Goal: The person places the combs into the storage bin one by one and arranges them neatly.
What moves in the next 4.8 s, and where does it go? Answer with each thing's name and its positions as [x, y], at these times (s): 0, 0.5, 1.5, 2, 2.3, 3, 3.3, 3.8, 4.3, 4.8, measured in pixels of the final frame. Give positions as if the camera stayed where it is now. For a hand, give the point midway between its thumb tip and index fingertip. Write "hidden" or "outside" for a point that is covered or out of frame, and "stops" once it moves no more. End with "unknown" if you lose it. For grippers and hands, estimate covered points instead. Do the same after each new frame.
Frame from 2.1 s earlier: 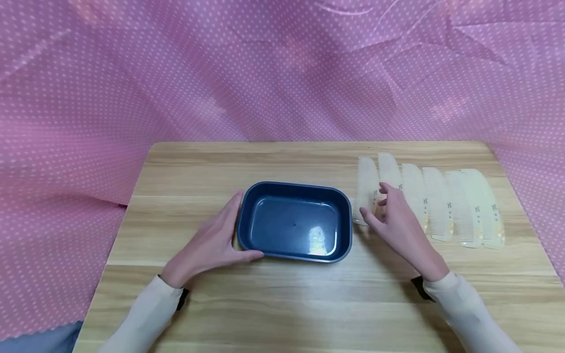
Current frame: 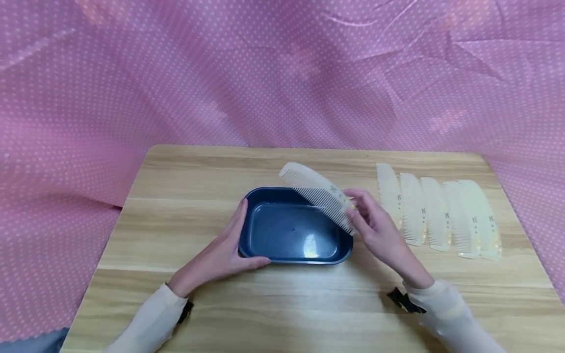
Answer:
cream plastic comb: [321, 195] [297, 222] [290, 242] stops
cream plastic comb: [389, 196] [389, 196] [389, 196] [389, 196] [389, 196] [389, 196] [389, 196] [389, 198] [381, 196] [378, 199]
right hand: [340, 202] [315, 220] [304, 232] [301, 231] [308, 222] [359, 199] [372, 199] [385, 205] [385, 206] [388, 200]

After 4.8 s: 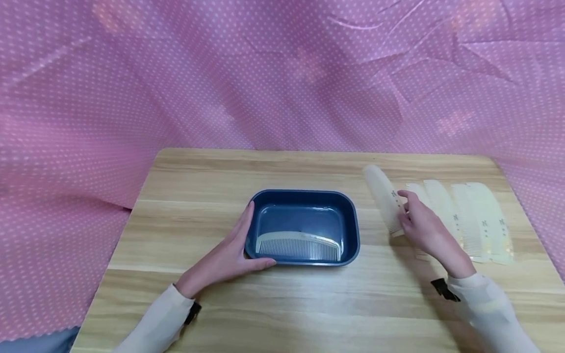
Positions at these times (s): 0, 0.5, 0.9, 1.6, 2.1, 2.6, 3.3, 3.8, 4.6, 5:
cream plastic comb: [385, 199] [372, 189] [346, 199] [316, 218] [302, 230] [299, 238] [297, 245] stops
right hand: [395, 202] [385, 197] [363, 205] [333, 217] [320, 226] [316, 229] [313, 236] [325, 224] [377, 206] [394, 215]

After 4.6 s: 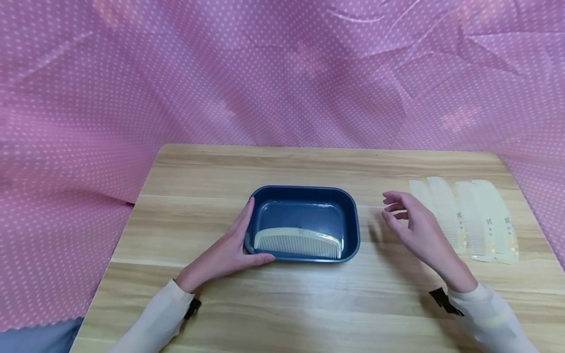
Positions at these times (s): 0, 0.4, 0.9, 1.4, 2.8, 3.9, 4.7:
cream plastic comb: [422, 198] [422, 198] [422, 198] [419, 220] [401, 207] [342, 214] [308, 229]
right hand: [378, 204] [396, 213] [407, 223] [418, 221] [407, 210] [359, 211] [329, 221]

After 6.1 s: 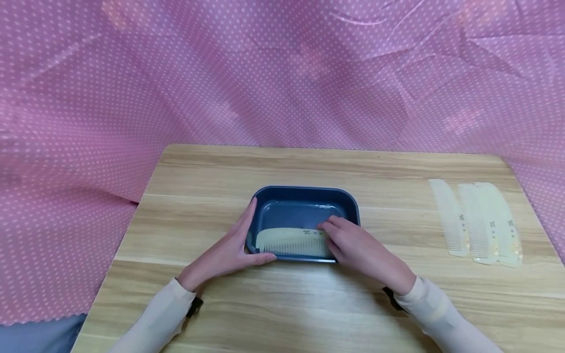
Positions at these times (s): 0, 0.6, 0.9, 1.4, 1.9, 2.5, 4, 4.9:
cream plastic comb: [451, 217] [451, 217] [451, 217] [451, 217] [451, 217] [451, 217] [442, 213] [413, 210]
right hand: [317, 235] [316, 234] [318, 233] [349, 220] [388, 211] [420, 213] [449, 215] [424, 210]

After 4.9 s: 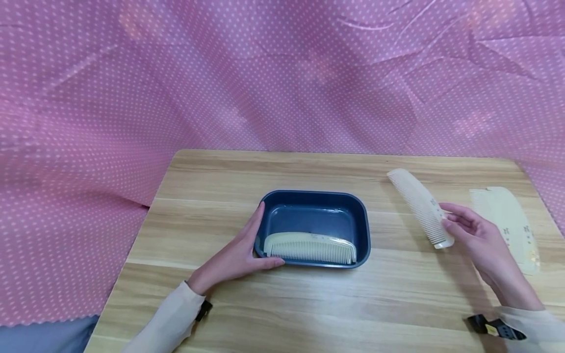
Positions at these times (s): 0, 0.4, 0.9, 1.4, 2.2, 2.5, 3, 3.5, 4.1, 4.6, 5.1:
cream plastic comb: [423, 207] [414, 201] [386, 204] [359, 211] [331, 224] [320, 229] [311, 241] [308, 246] stops
right hand: [434, 214] [428, 209] [401, 208] [380, 211] [352, 220] [342, 223] [330, 229] [327, 234] [326, 236] [327, 235] [338, 229]

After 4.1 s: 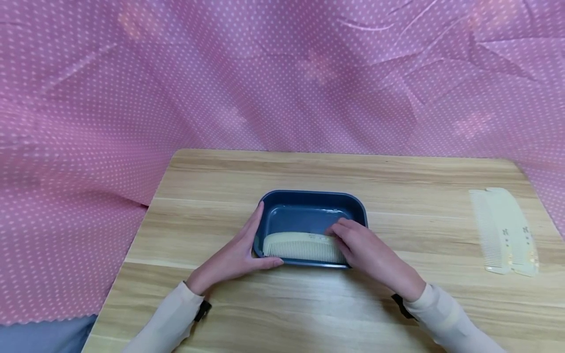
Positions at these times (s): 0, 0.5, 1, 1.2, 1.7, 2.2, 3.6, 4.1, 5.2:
cream plastic comb: [492, 230] [492, 230] [492, 230] [492, 230] [492, 230] [492, 230] [492, 230] [483, 231] [460, 229]
right hand: [325, 237] [326, 236] [337, 230] [352, 228] [386, 224] [426, 222] [476, 236] [483, 235] [466, 228]

